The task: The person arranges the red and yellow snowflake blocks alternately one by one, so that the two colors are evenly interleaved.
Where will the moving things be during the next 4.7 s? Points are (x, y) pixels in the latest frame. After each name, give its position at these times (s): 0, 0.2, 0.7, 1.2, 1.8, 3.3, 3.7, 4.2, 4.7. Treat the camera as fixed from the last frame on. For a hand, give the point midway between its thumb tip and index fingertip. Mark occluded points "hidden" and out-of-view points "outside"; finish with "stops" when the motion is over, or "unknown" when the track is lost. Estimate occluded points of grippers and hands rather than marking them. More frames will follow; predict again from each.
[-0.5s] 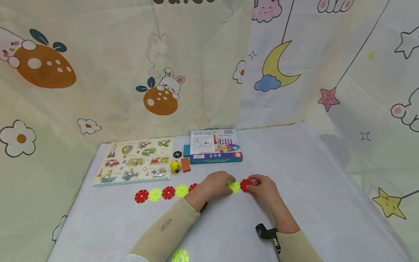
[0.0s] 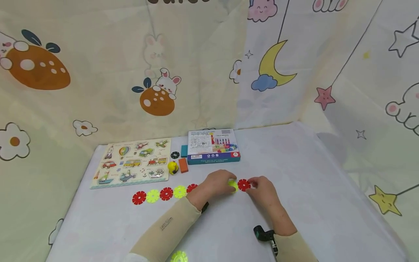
yellow snowflake block: (179, 257) (179, 257) (179, 257) (179, 257) (180, 256) (235, 215) (257, 189) (257, 182) (257, 183)
left hand: (238, 187) (242, 186) (244, 187) stops
right hand: (249, 188) (250, 188) (247, 192) outside outside (236, 217) (259, 189) (261, 183) (261, 185)

